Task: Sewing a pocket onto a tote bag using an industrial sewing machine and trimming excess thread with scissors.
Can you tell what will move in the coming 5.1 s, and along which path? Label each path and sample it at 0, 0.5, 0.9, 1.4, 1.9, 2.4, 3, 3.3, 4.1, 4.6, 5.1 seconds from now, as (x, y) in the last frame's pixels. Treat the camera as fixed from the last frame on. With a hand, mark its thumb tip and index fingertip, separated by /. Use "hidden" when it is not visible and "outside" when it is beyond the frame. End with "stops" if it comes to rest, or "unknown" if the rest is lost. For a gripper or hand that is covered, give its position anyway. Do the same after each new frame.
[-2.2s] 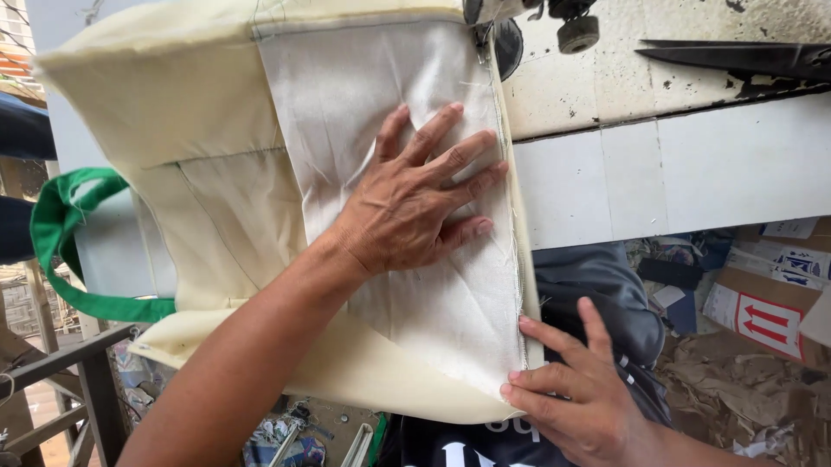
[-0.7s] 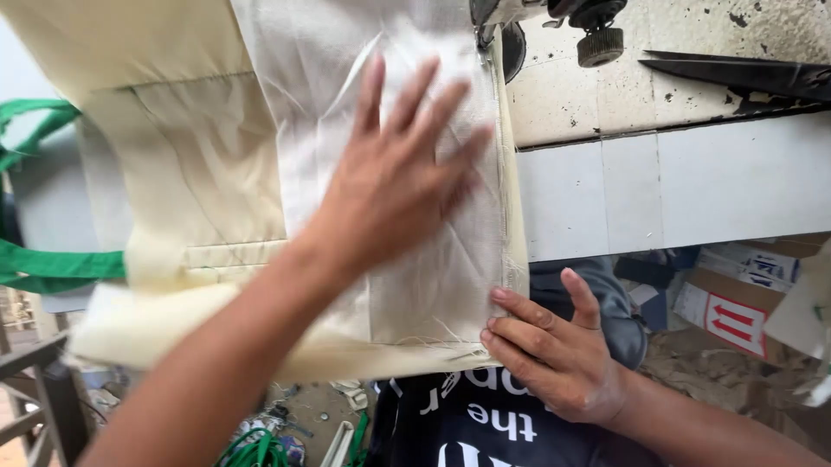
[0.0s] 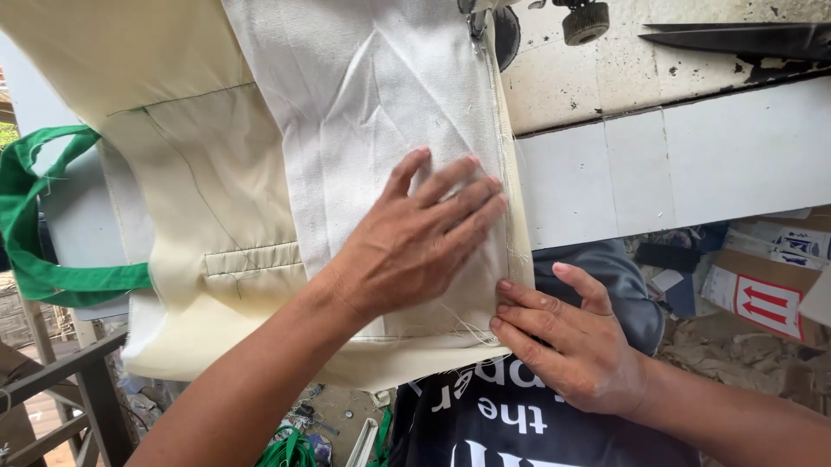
cream and white tote bag with green handles: (283, 156) (291, 158) (303, 144) (304, 147) (314, 134) (308, 136) (308, 135) (284, 152) (283, 148) (273, 145) (267, 81)
left hand: (480, 239)/(504, 202) (502, 177)/(478, 201) (505, 193)/(480, 217) (519, 211)/(499, 230) (503, 196)/(497, 216) (506, 202)/(503, 229) (493, 193)/(502, 219) (500, 204)/(499, 222) (473, 241)/(502, 191) (455, 239)/(492, 196) (461, 171)/(498, 127)
right hand: (508, 326)/(495, 327) (521, 319)/(503, 322) (516, 329)/(509, 326) (531, 327)/(518, 327) (525, 330)/(513, 328) (529, 325)/(516, 325) (524, 320)/(512, 318) (508, 326)/(497, 325) (517, 297)/(502, 290) (518, 322)/(491, 297) (489, 241)/(480, 229)

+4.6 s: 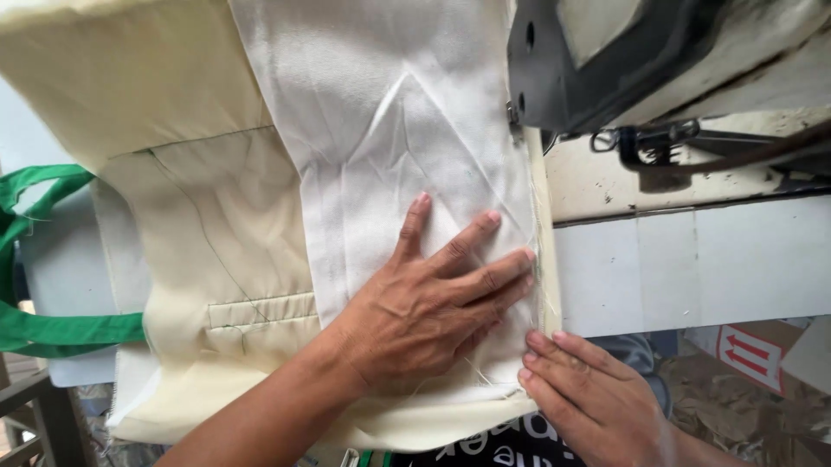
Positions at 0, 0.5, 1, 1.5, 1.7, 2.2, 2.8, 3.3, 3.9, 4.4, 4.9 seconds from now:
cream and white tote bag with green handles: (303, 201) (305, 138) (299, 88) (303, 92) (292, 92) (294, 107) (292, 97) (296, 88) (280, 119) (282, 114) (289, 107)
left hand: (495, 321)/(536, 278) (511, 255)/(548, 206) (515, 196)/(517, 179) (487, 250)/(480, 253) (505, 259)/(494, 258) (496, 306)/(504, 308) (500, 210)/(484, 217) (515, 323)/(479, 347) (489, 249)/(478, 243) (377, 252)/(404, 231) (527, 243)/(537, 231)
right hand: (557, 417)/(524, 377) (527, 320)/(518, 307) (533, 253)/(524, 238) (522, 238)/(514, 232) (517, 239)/(517, 242) (525, 293)/(525, 289) (535, 287)/(525, 284) (543, 255)/(524, 258) (506, 231)/(508, 198) (529, 225)/(522, 256) (580, 248)/(567, 285)

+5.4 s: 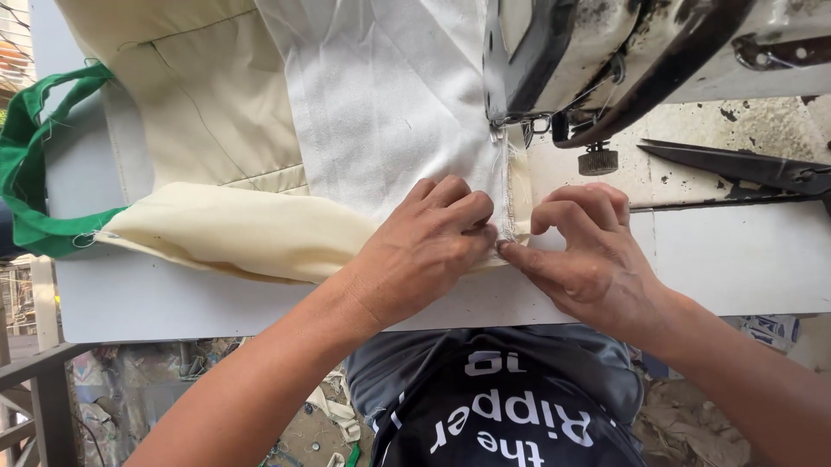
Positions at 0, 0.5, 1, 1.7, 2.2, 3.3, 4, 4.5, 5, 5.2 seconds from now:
cream and white tote bag with green handles: (288, 88) (281, 106) (284, 88) (265, 28) (256, 34) (284, 11) (274, 8) outside (263, 18) (264, 51)
left hand: (488, 240)/(471, 247) (494, 237)/(485, 242) (459, 225)/(488, 210) (460, 148)/(477, 132) (344, 248)/(359, 243) (462, 160)/(477, 145) (450, 164)/(474, 138) (445, 162)/(471, 133) (340, 233)/(336, 198) (379, 284)/(378, 288)
right hand: (506, 253)/(500, 253) (510, 249)/(503, 250) (503, 224)/(497, 219) (514, 185)/(508, 161) (505, 222)/(486, 195) (499, 204)/(498, 190) unknown

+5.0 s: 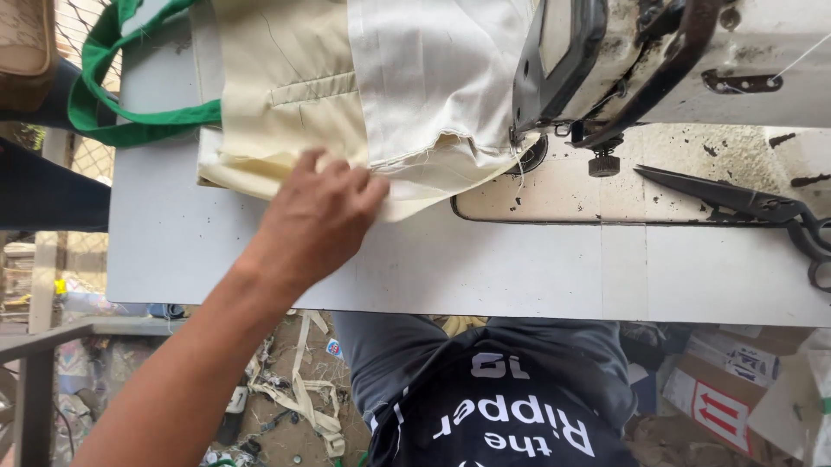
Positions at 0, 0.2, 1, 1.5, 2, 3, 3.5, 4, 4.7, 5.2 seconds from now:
cream and white tote bag with green handles: (348, 36) (344, 62) (335, 69) (331, 67) (338, 45) (351, 69) (338, 88) (335, 117) (332, 130) (335, 128)
left hand: (381, 219)/(381, 188) (409, 267)/(408, 270) (485, 145)/(486, 125) (476, 139)/(474, 144) (485, 136)/(482, 145) (492, 181)/(487, 187) (498, 186)/(499, 183) (521, 182)/(510, 170) (504, 187)/(498, 193) (513, 179)/(490, 159)
right hand: (726, 312)/(755, 224) (515, 235)/(488, 204) (489, 233)/(487, 217) (485, 222)/(491, 181) (486, 220)/(499, 200) (487, 234)/(497, 216) (487, 241)/(492, 211) (546, 146)/(578, 170) (538, 205)/(520, 199) (510, 206)/(509, 219)

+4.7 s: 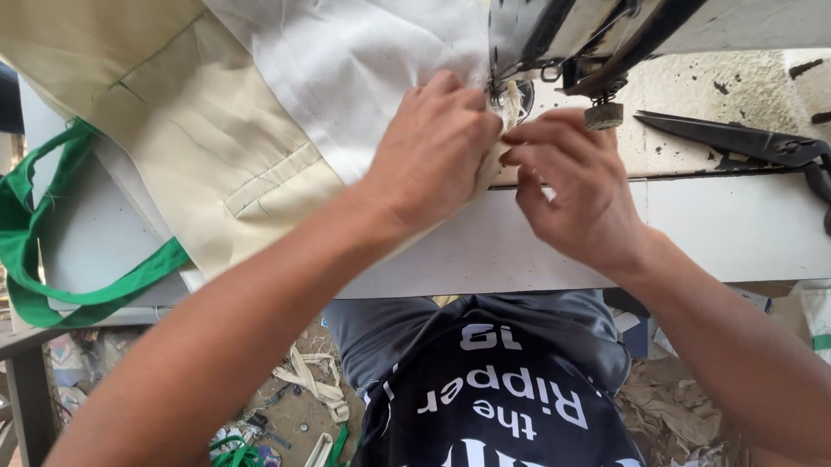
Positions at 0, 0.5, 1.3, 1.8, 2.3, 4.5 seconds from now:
cream and white tote bag with green handles: (270, 84) (270, 82) (267, 88) (272, 104) (275, 108) (165, 131)
left hand: (485, 142)/(479, 149) (495, 131)/(466, 108) (476, 143)/(460, 158) (511, 174)/(485, 167) (514, 159)/(491, 153) (398, 391)/(359, 326)
right hand: (525, 161)/(504, 154) (493, 164)/(492, 180) (514, 156)/(502, 180) (506, 172)/(502, 178) (501, 170)/(500, 163) (712, 254)/(701, 248)

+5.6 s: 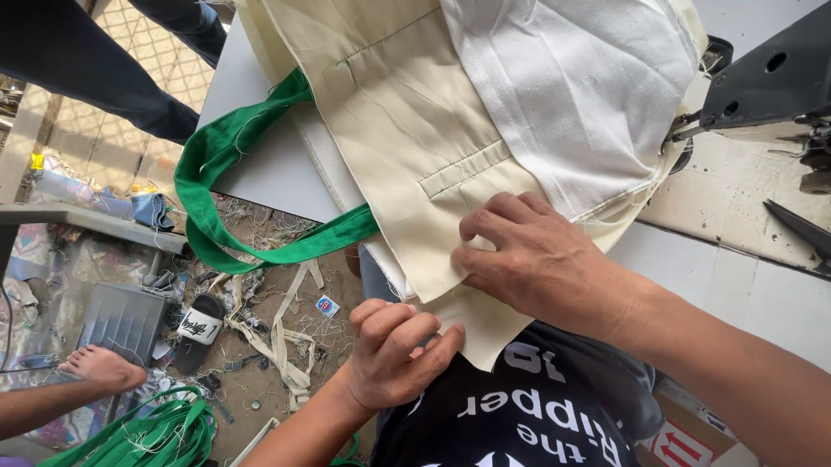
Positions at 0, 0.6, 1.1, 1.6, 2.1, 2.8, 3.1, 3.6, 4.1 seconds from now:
cream and white tote bag with green handles: (470, 84) (483, 85) (522, 122) (480, 150) (447, 164) (424, 162) (427, 170) (396, 187) (392, 194)
left hand: (443, 326)/(457, 334) (458, 293)/(423, 238) (466, 332)/(481, 326) (445, 313)/(417, 303) (458, 293)/(432, 292) (456, 323)/(440, 318) (436, 321)/(436, 326) (453, 336)/(452, 336) (482, 336)/(490, 305)
right hand: (462, 272)/(469, 267) (492, 191)/(488, 175) (524, 302)/(477, 277) (491, 306)/(484, 301) (507, 340)/(470, 269) (515, 303)/(494, 297) (521, 325)/(506, 324) (531, 321)/(507, 333) (510, 333)/(494, 329)

